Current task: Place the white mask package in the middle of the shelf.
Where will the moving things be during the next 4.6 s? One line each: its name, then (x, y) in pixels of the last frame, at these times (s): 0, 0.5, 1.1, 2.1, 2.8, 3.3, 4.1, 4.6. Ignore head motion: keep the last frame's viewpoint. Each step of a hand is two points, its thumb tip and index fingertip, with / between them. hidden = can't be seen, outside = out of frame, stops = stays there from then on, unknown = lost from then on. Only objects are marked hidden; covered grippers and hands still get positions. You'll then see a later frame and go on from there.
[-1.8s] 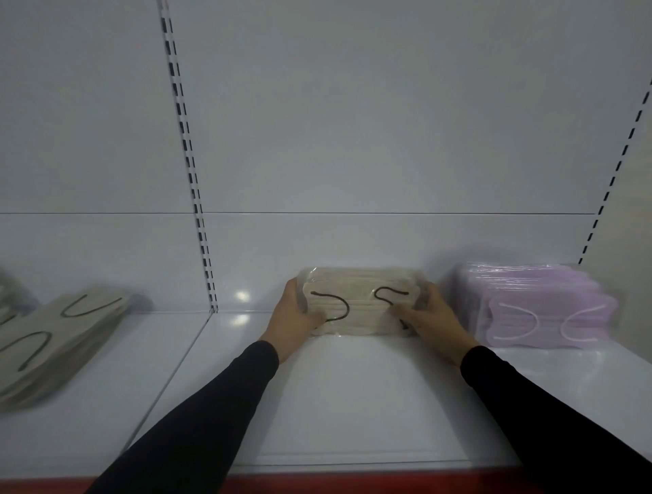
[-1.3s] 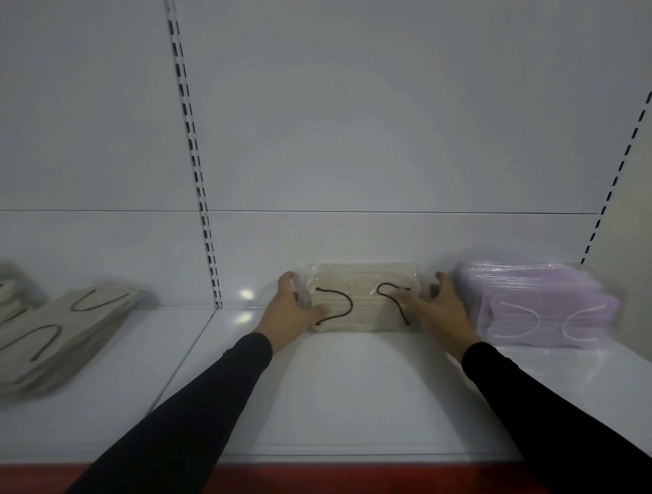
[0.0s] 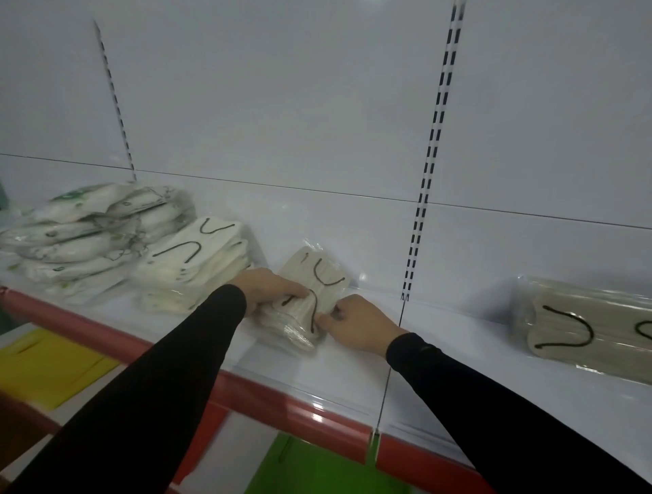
beige mask package with black ear loops: (304, 296) (361, 305) (357, 316) (427, 291) (599, 363) (595, 354) (613, 355) (613, 355)
left hand: (310, 295)/(291, 297) (347, 312)/(343, 276) (317, 319)/(294, 273) (402, 311)/(417, 273) (574, 370)/(537, 317) (564, 370)/(539, 334) (439, 308)/(406, 270) (160, 260)/(145, 244)
right hand: (315, 315)/(342, 332) (393, 299)/(424, 244) (389, 313)/(412, 272) (473, 314)/(497, 277) outside outside (532, 315)/(531, 270) (276, 282)/(287, 248)

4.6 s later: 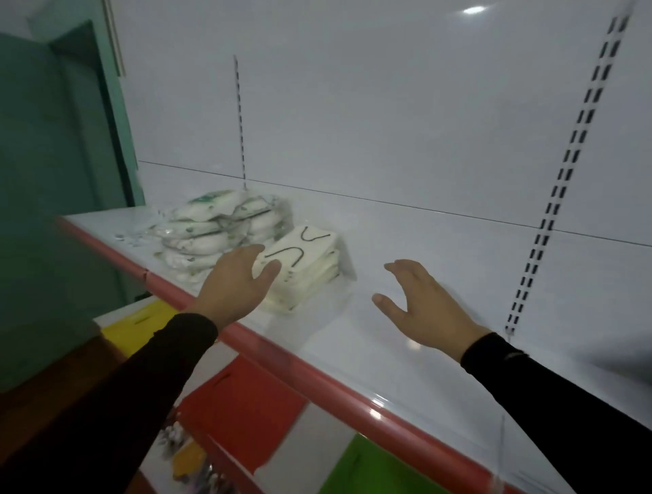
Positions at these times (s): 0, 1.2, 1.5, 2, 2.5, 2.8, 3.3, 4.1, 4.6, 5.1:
white mask package with black ear loops: (298, 253) (327, 243) (384, 252) (427, 320) (420, 317) (422, 319) (419, 313) (447, 319) (450, 312) (449, 310)
left hand: (278, 261)/(263, 245) (324, 256)/(294, 217) (380, 270)/(379, 243) (396, 319)/(440, 280) (389, 317)/(418, 267) (391, 313)/(422, 280) (378, 311)/(379, 267) (402, 314)/(401, 276) (413, 322)/(423, 282) (416, 318)/(433, 283)
right hand: (377, 294)/(387, 262) (334, 262)/(344, 248) (384, 274)/(407, 258) (457, 330)/(551, 314) (450, 320)/(507, 271) (461, 323)/(511, 272) (459, 317)/(488, 291) (483, 344)/(515, 312) (483, 338)/(531, 299) (519, 288)/(515, 291)

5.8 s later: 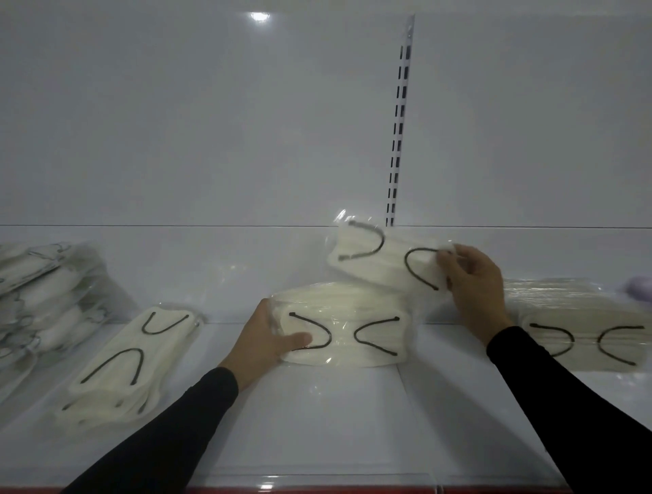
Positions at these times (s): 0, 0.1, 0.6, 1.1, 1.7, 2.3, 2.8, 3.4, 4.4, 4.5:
white mask package with black ear loops: (341, 326) (342, 325) (306, 315) (332, 302) (353, 319) (370, 314) (371, 313) (382, 315) stops
single wrapped white mask: (392, 257) (410, 244) (374, 325) (365, 333) (355, 331) (371, 321) (372, 320) (385, 322) stops
left hand: (313, 337)/(295, 305) (311, 337)/(294, 305) (315, 335)/(296, 304) (309, 316)/(299, 300) (323, 348)/(304, 301) (338, 332)/(306, 279) (353, 334)/(326, 285) (360, 335)/(328, 285) (175, 305)/(167, 291) (130, 324)/(119, 311)
right hand: (442, 253)/(441, 251) (459, 246)/(456, 244) (419, 301)/(419, 302) (385, 334)/(418, 293) (384, 343)/(403, 291) (399, 336)/(429, 284) (393, 335)/(414, 290) (403, 333)/(421, 293) (257, 324)/(259, 309) (218, 341)/(219, 319)

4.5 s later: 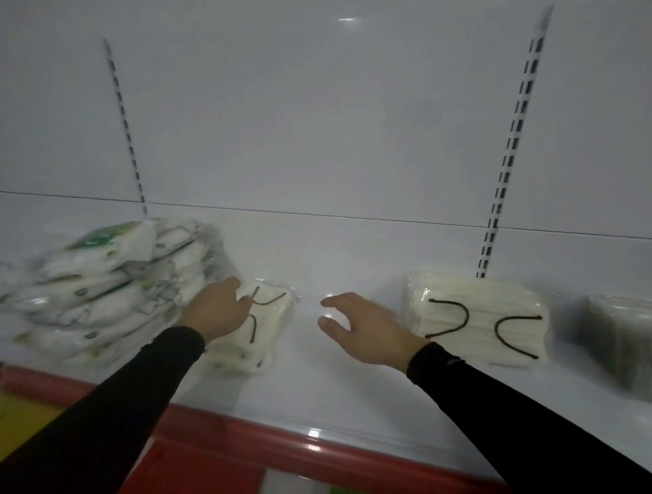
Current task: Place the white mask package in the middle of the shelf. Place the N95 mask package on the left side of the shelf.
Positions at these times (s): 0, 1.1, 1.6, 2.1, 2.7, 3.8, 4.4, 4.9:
white mask package with black ear loops: (250, 328) (279, 334) (271, 329) (282, 319) (363, 292) (474, 338) stops
left hand: (248, 293)/(236, 281) (242, 347)/(246, 316) (235, 326)/(225, 279) (243, 334)/(218, 297) (316, 298)/(304, 277) (427, 322)/(409, 323) (417, 304)/(389, 284) (216, 267)/(198, 251)
right hand: (321, 317)/(319, 298) (304, 328)/(319, 296) (312, 323)/(310, 302) (322, 320)/(332, 293) (408, 301)/(416, 280) (517, 339)/(532, 334) (528, 300)/(554, 266) (303, 289)/(308, 253)

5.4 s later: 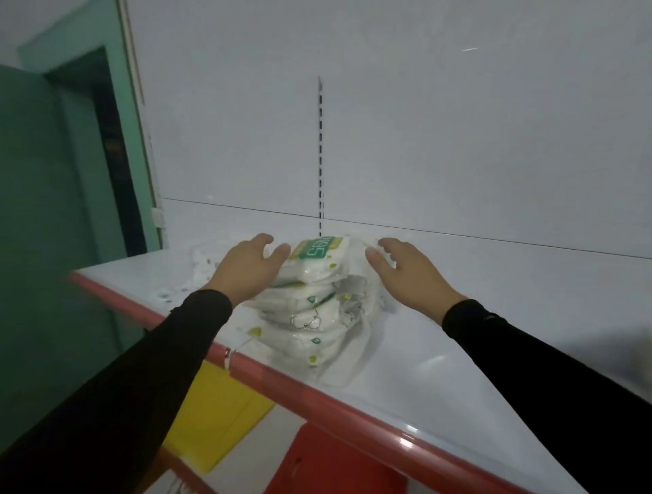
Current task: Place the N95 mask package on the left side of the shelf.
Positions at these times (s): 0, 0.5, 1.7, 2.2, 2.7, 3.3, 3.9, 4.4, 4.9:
N95 mask package: (314, 258) (316, 244) (288, 223) (384, 232) (452, 253) (489, 271) (491, 328) (531, 333) (537, 331)
N95 mask package: hidden hidden (362, 253) (465, 233) (516, 288) (546, 277) (529, 309) (536, 300) (542, 298)
left hand: (287, 243)/(274, 237) (305, 233)/(284, 205) (278, 237)/(281, 230) (380, 231)/(384, 229) (441, 249)/(453, 244) (482, 281)/(479, 273) (487, 332)/(465, 300) (519, 334)/(502, 316) (524, 322)/(503, 316)
right hand: (368, 251)/(376, 245) (329, 239)/(338, 224) (386, 250)/(383, 253) (449, 254)/(444, 244) (562, 248)/(524, 258) (501, 283)/(497, 265) (507, 349)/(521, 308) (551, 343)/(568, 322) (558, 338)/(586, 333)

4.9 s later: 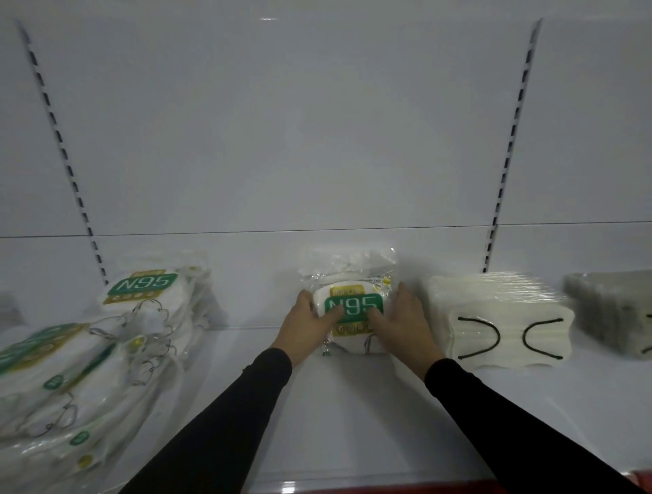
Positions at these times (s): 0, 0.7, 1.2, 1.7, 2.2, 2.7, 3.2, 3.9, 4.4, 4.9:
N95 mask package: (41, 365) (41, 365) (20, 363) (27, 311) outside outside (171, 263) (357, 340) (364, 341) (377, 329)
N95 mask package: (148, 292) (148, 292) (148, 292) (146, 293) (145, 294) (146, 276) (247, 265) (357, 292) (362, 293) hidden
left hand: (341, 305)/(324, 304) (39, 286)/(19, 273) (20, 362)/(11, 343) outside outside outside (146, 271)/(159, 256) (344, 346)/(328, 318) (353, 357)/(340, 323) (191, 297)/(165, 266)
right hand: (366, 312)/(385, 299) (134, 321)/(156, 289) (58, 383)/(111, 303) (86, 296)/(102, 290) (144, 276)/(187, 271) (146, 293)/(176, 269) (250, 272)/(239, 265) (369, 351)/(395, 298) (367, 336)/(398, 304) (240, 303)/(255, 253)

